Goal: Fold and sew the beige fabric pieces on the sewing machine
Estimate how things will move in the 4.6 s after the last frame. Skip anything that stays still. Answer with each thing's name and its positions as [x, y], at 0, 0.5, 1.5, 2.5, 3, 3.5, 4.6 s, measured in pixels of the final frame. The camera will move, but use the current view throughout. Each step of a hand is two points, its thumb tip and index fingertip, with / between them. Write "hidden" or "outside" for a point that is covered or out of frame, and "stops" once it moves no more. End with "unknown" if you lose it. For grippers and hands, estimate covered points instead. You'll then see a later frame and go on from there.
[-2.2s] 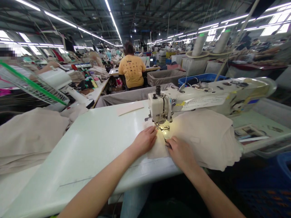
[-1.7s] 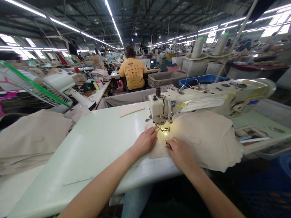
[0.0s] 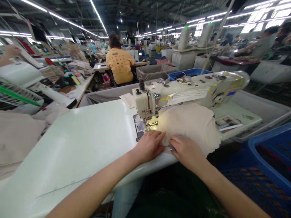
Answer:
beige fabric piece: [186, 126] [176, 143] [129, 152] [125, 150] [125, 151] [124, 151] [125, 146]
small dark thread snips: [172, 148] [178, 167] [159, 156] [157, 148] [158, 149] [157, 149] [157, 146]
left hand: [163, 146]/[167, 134] [143, 158]/[158, 152] [111, 155]/[112, 162] [109, 156]/[106, 145] [113, 160]/[119, 156] [111, 160]/[117, 155] [112, 156]/[117, 155]
right hand: [174, 146]/[171, 146] [167, 169]/[165, 159] [159, 155]/[148, 145] [149, 148]/[148, 149] [149, 149]/[148, 149] [148, 149]/[148, 149] [150, 144]/[149, 147]

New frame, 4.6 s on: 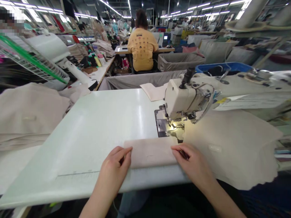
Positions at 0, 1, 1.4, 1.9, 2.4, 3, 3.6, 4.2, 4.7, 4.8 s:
beige fabric piece: [151, 152] [151, 151] [151, 149] [160, 129] [162, 127] [163, 127] [163, 120] [158, 107] stops
small dark thread snips: [184, 154] [181, 151] [175, 153] [173, 148] [172, 148] [172, 147] [173, 147] [170, 135] [172, 139] [172, 139]
left hand: [130, 152]/[134, 152] [130, 152]/[133, 152] [131, 146]/[134, 146] [161, 124]/[159, 117] [165, 119]/[165, 115] [165, 119]/[165, 115] [169, 142]/[170, 143] [167, 131]/[168, 134] [167, 129]/[170, 128] [167, 129]/[170, 128]
right hand: [175, 150]/[171, 152] [174, 149]/[171, 152] [174, 151]/[172, 149] [170, 148]/[170, 144] [171, 146]/[170, 143] [171, 146]/[170, 144] [173, 146]/[170, 142] [171, 137]/[168, 132] [173, 141]/[170, 137] [173, 140]/[170, 137]

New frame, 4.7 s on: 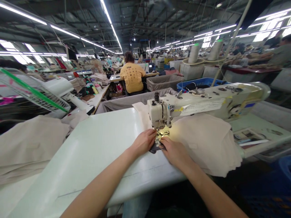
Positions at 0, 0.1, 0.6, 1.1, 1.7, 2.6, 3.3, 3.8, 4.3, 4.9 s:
beige fabric piece: [146, 120] [146, 120] [145, 119] [147, 157] [144, 152] [145, 149] [140, 146] [140, 134] [140, 134] [138, 136]
small dark thread snips: [161, 146] [161, 146] [161, 145] [163, 150] [161, 152] [162, 151] [163, 152] [160, 143] [161, 151] [161, 152]
left hand: [156, 137]/[159, 137] [156, 138]/[159, 137] [155, 138]/[158, 133] [157, 146]/[159, 144] [154, 143]/[160, 140] [153, 140]/[159, 138] [160, 155]/[164, 150] [157, 138]/[158, 139] [155, 137]/[159, 135] [154, 140]/[157, 136]
right hand: [162, 147]/[160, 144] [162, 146]/[160, 144] [162, 147]/[160, 145] [162, 150]/[161, 147] [160, 151]/[159, 151] [160, 150]/[160, 149] [164, 152]/[161, 148] [160, 143]/[159, 142] [161, 151]/[158, 147] [161, 151]/[159, 146]

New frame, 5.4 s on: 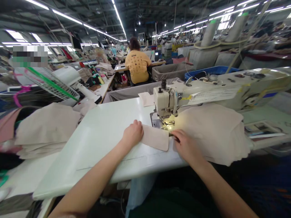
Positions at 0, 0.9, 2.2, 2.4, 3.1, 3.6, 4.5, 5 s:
beige fabric piece: [153, 137] [153, 138] [146, 137] [146, 133] [146, 132] [146, 132] [145, 120] [145, 120]
small dark thread snips: [175, 137] [170, 138] [170, 148] [169, 143] [168, 140] [169, 140] [166, 133] [166, 134]
left hand: [140, 128]/[140, 128] [142, 132]/[136, 131] [165, 139]/[166, 133] [164, 134]/[164, 129] [164, 133]/[164, 129] [164, 134]/[165, 128] [162, 128]/[162, 131] [161, 128]/[163, 126]
right hand: [176, 140]/[169, 134] [166, 142]/[165, 128] [172, 148]/[165, 147] [171, 142]/[165, 141] [170, 140]/[166, 140] [169, 139]/[166, 139] [168, 132]/[164, 132] [169, 134]/[164, 132]

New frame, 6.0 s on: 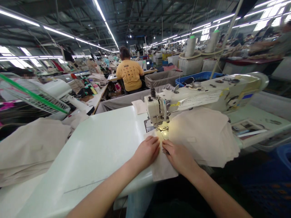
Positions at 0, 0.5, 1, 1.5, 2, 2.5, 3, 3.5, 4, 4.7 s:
beige fabric piece: [161, 157] [160, 155] [156, 141] [155, 138] [156, 137] [150, 149] [147, 148] [147, 156] [145, 151] [150, 146]
small dark thread snips: [165, 150] [166, 151] [162, 139] [167, 148] [168, 149] [169, 149] [169, 150] [164, 150] [162, 151] [160, 151]
left hand: [159, 147]/[161, 147] [159, 147]/[160, 146] [155, 134]/[155, 136] [156, 143]/[160, 139] [156, 143]/[159, 138] [149, 157]/[155, 149] [157, 152]/[153, 150] [148, 156]/[148, 158] [149, 158]/[150, 162] [141, 157]/[143, 160]
right hand: [166, 151]/[161, 148] [166, 151]/[162, 148] [163, 140]/[161, 140] [169, 150]/[166, 149] [169, 150]/[165, 148] [169, 149]/[165, 146] [167, 150]/[164, 149] [158, 150]/[155, 151] [155, 152]/[155, 156] [150, 154]/[151, 156]

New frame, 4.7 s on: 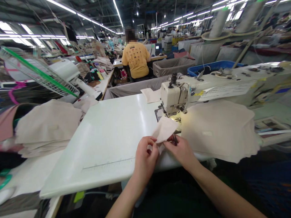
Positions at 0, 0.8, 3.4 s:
beige fabric piece: [163, 134] [165, 140] [157, 152]
left hand: [155, 144]/[156, 147] [160, 140]/[157, 146] [146, 134]/[145, 139]

